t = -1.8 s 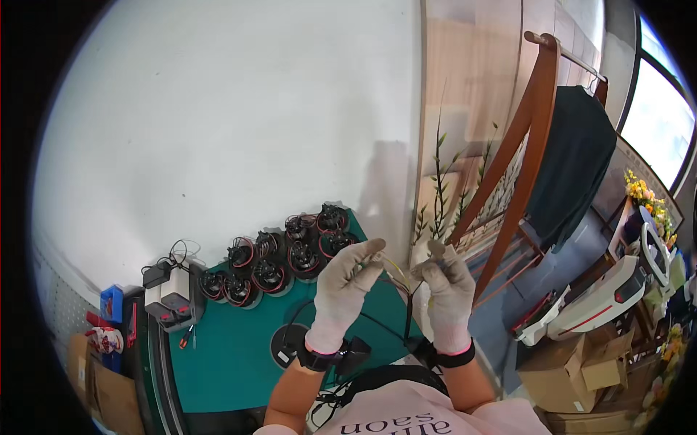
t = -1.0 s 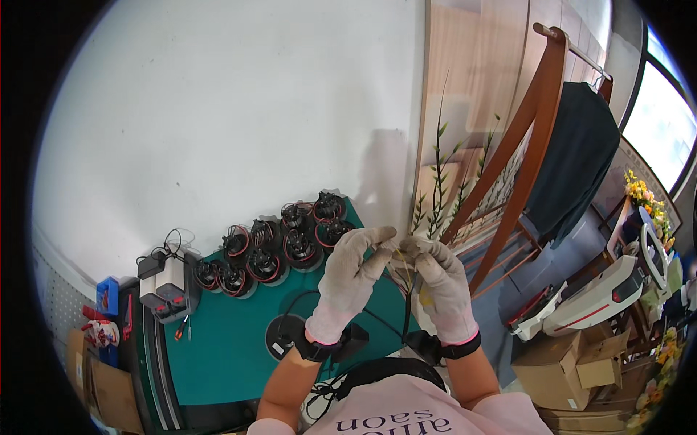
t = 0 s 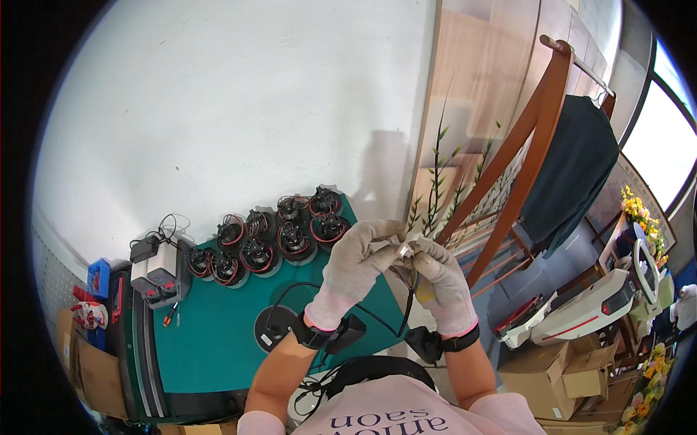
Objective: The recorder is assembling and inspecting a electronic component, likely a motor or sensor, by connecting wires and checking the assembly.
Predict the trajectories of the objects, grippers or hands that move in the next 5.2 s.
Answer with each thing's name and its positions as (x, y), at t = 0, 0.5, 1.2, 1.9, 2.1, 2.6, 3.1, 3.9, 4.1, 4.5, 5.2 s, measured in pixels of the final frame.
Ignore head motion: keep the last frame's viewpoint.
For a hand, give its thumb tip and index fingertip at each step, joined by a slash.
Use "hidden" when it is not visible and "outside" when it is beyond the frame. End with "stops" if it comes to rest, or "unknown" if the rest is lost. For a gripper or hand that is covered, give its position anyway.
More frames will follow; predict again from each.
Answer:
black motor cable with white connectors: (408, 304) (404, 307) (405, 310) (412, 304) (413, 310) (414, 317) (423, 313) (439, 320) (434, 323) (442, 319) (459, 317)
left hand: (400, 252)/(398, 228) (385, 246)/(384, 224) (387, 257)/(390, 237) (395, 257)/(398, 234) (401, 271)/(409, 245) (401, 263)/(406, 238) (420, 278)/(416, 240) (441, 273)/(444, 248) (437, 267)/(432, 246) (443, 298)/(445, 268) (465, 294)/(452, 263)
right hand: (422, 260)/(409, 245) (413, 260)/(400, 239) (423, 259)/(404, 248) (420, 250)/(405, 245) (414, 260)/(405, 254) (400, 279)/(405, 251) (425, 270)/(405, 263) (428, 280)/(411, 281) (430, 278)/(424, 274) (443, 287)/(428, 286) (449, 292)/(449, 286)

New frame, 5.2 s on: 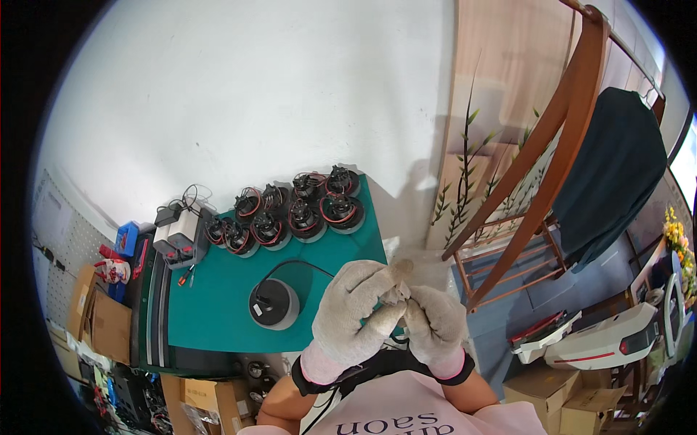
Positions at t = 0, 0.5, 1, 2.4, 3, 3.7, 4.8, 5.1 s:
black motor cable with white connectors: (399, 337) (396, 330) (395, 332) (395, 344) (402, 342) (400, 339) (362, 346) (333, 301)
left hand: (409, 313)/(403, 271) (404, 296)/(397, 261) (405, 299)/(395, 258) (391, 320)/(388, 277) (401, 312)/(391, 271) (390, 287)/(387, 281) (356, 239)/(367, 212) (339, 238)/(357, 219)
right hand: (401, 304)/(401, 297) (400, 297)/(392, 297) (398, 296)/(390, 294) (399, 302)/(384, 301) (417, 281)/(399, 284) (420, 269)/(398, 279) (372, 310)/(357, 290) (332, 305)/(324, 289)

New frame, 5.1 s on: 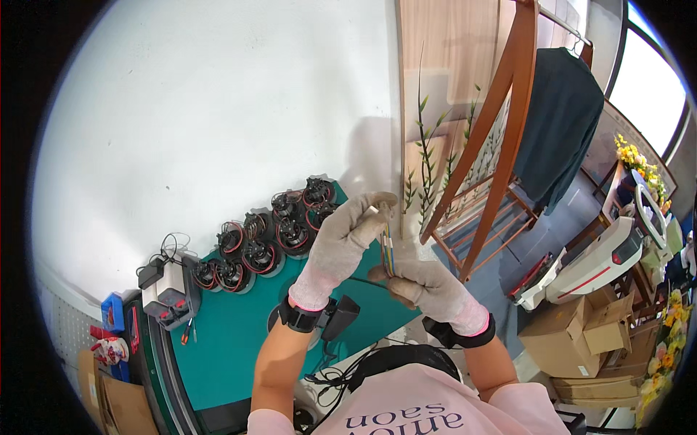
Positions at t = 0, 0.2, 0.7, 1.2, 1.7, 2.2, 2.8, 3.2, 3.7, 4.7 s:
black motor cable with white connectors: (390, 277) (400, 303) (368, 265) (368, 260) (369, 258) (387, 247) (393, 270) (413, 262) (414, 257) (407, 255)
left hand: (384, 216)/(386, 200) (341, 215)/(355, 191) (345, 208)/(361, 198) (338, 205)/(347, 212) (343, 209)/(358, 198) (343, 196)/(355, 196) (369, 237)/(377, 237) (365, 245)/(363, 214) (372, 225)/(375, 217) (350, 204)/(353, 193)
right hand: (391, 280)/(374, 273) (401, 265)/(382, 262) (372, 275)/(369, 260) (376, 270)/(368, 260) (380, 265)/(367, 267) (395, 253)/(382, 255) (411, 278)/(389, 277) (429, 267)/(403, 274) (427, 264)/(402, 266) (417, 259)/(400, 267)

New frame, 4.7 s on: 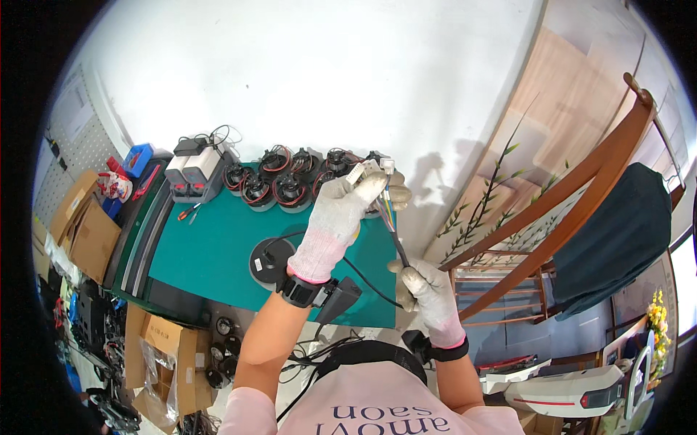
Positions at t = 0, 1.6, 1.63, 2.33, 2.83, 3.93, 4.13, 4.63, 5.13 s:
black motor cable with white connectors: (403, 261) (457, 271) (452, 271) (421, 245) (388, 236) (305, 312) (295, 319) (307, 348) (345, 325)
left hand: (380, 182)/(391, 176) (411, 282)/(409, 286) (411, 279)/(408, 283) (389, 244)/(384, 244) (306, 207)/(304, 203) (286, 227)/(284, 238) (285, 225)/(284, 233) (266, 238)/(278, 233) (258, 251)/(264, 247)
right hand: (410, 271)/(392, 269) (533, 266)/(533, 254) (529, 270)/(529, 257) (517, 309)/(517, 295) (503, 302)/(502, 292) (345, 410)/(345, 407) (336, 404)/(337, 399) (331, 423)/(332, 418) (388, 411)/(390, 401)

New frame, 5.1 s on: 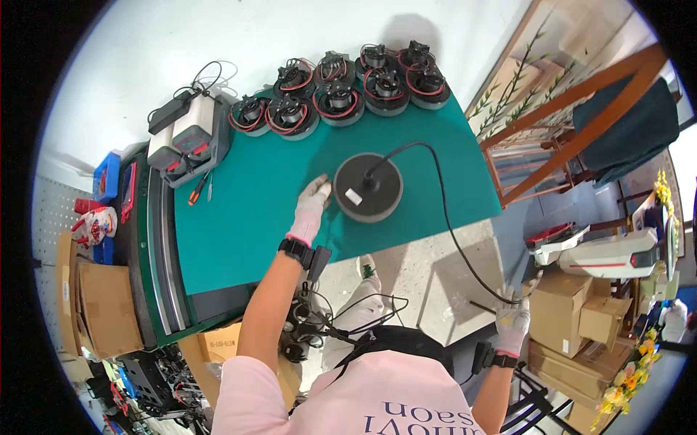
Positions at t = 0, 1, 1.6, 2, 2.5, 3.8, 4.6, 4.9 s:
grey hub motor wheel with white label: (368, 187) (377, 181) (399, 172) (410, 166) (411, 158) (451, 188) (455, 171) (457, 172)
black motor cable with white connectors: (450, 228) (447, 185) (475, 170) (461, 179) (444, 172) (438, 141) (433, 122) (434, 121)
left hand: (328, 185)/(327, 178) (361, 187)/(352, 201) (392, 180)/(357, 197) (417, 166)/(381, 180) (431, 158)/(390, 164) (416, 230)/(405, 204) (405, 224)/(395, 201) (406, 224)/(395, 202)
right hand: (527, 298)/(523, 288) (519, 136)/(508, 136) (504, 140)/(492, 136) (442, 165)/(431, 154) (431, 169)/(434, 175) (455, 188)/(444, 170) (458, 172)/(449, 156) (461, 173)/(452, 158)

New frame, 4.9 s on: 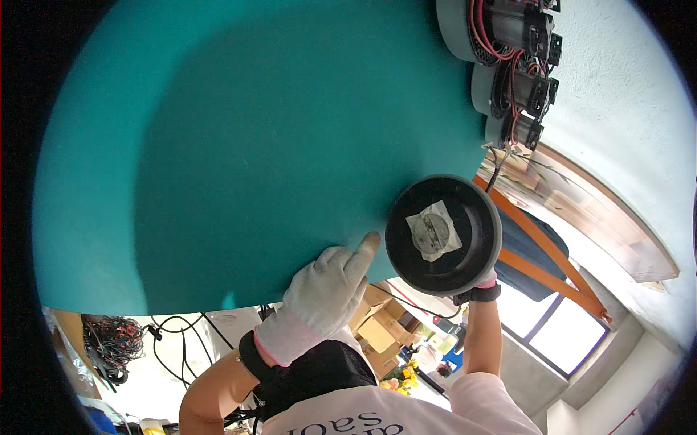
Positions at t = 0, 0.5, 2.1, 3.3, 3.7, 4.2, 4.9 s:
grey hub motor wheel with white label: (443, 234) (447, 235) (407, 216) (438, 234) (413, 226) (408, 221) (370, 191)
black motor cable with white connectors: (493, 176) (494, 176) (467, 189) (416, 247) (402, 244) (394, 264) (393, 277)
left hand: (362, 282)/(373, 236) (365, 284)/(373, 237) (406, 261)/(389, 206) (448, 218)/(476, 177) (417, 211)/(444, 160) (407, 197)/(434, 139) (360, 156)/(386, 104)
right hand: (454, 255)/(462, 228) (455, 252)/(461, 226) (424, 234)/(423, 221) (471, 265)/(465, 259) (461, 293)/(461, 284) (457, 331)/(457, 322) (454, 347)/(456, 339)

